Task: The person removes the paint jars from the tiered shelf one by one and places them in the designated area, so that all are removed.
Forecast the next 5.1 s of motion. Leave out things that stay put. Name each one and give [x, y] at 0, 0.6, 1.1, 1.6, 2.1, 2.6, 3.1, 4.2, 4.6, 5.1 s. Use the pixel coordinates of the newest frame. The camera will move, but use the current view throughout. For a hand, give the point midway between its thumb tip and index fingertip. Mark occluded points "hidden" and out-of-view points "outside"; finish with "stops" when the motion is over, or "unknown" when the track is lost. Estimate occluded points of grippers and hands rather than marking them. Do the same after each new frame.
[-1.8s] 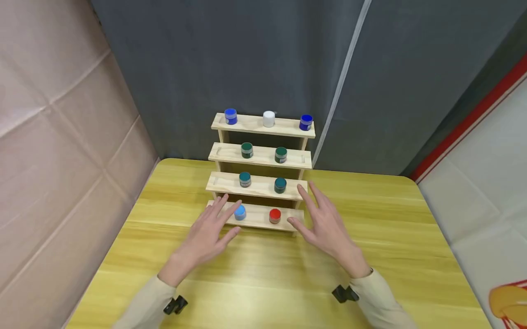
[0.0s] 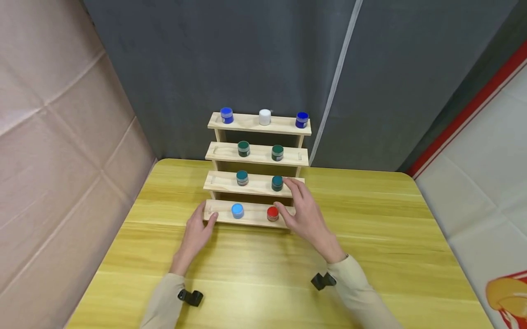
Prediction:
dark blue paint jar: [301, 120] [301, 120] [301, 120] [301, 120] [301, 120] [301, 120] [302, 120] [324, 122] [330, 137] [331, 153]
right hand: [279, 193] [284, 176] [284, 164] [287, 144] [300, 126] [303, 115] [304, 114] [325, 120] [332, 135] [333, 151]

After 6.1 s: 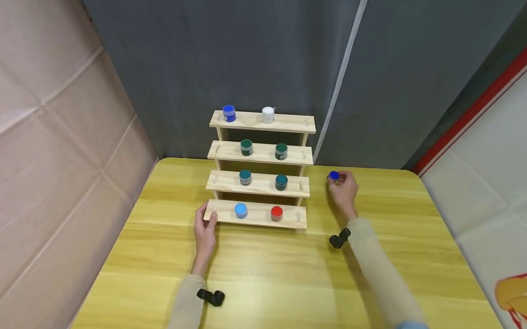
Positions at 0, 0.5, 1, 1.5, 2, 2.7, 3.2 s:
right hand: [336, 176] [335, 183] [334, 181] [339, 157] [338, 132] [316, 110] [297, 104]

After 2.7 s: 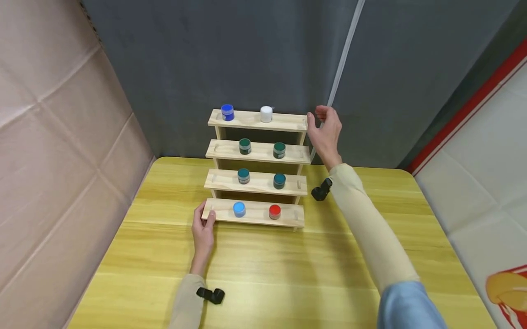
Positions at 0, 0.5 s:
right hand: [314, 110] [295, 103]

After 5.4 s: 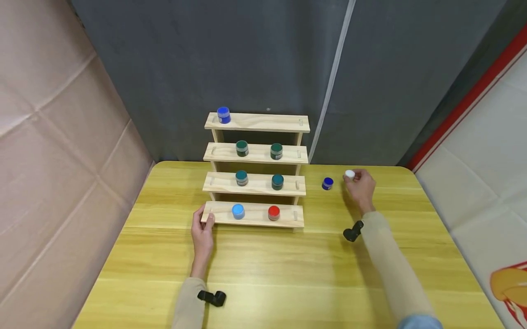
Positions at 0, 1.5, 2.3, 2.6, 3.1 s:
right hand: [351, 174] [348, 180] [348, 141] [343, 123] [324, 105]

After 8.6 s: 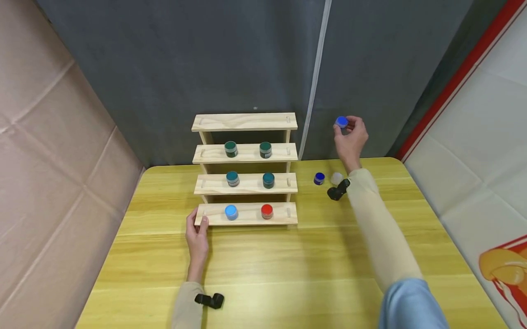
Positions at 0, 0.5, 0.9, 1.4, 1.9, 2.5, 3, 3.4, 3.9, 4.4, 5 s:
bright blue paint jar: [342, 124] [355, 137] [359, 149] [360, 162] [357, 173] [356, 178] stops
right hand: [342, 120] [355, 134] [361, 147] [361, 160] [359, 171] [357, 176] [361, 174] [354, 168] [341, 160] [324, 151] [292, 143]

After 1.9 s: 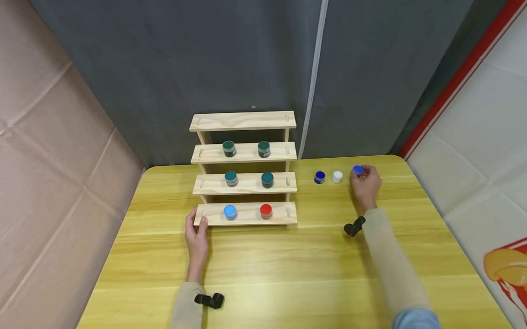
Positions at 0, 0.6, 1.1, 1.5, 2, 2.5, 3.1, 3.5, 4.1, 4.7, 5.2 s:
dark green paint jar: [263, 148] [263, 148] [263, 148] [263, 148] [263, 148] [263, 148] [263, 148] [263, 148] [264, 148] [265, 148] [277, 146]
right hand: [361, 169] [358, 174] [362, 172] [354, 167] [341, 159] [323, 150] [290, 142] [275, 143] [264, 144] [263, 146] [276, 143]

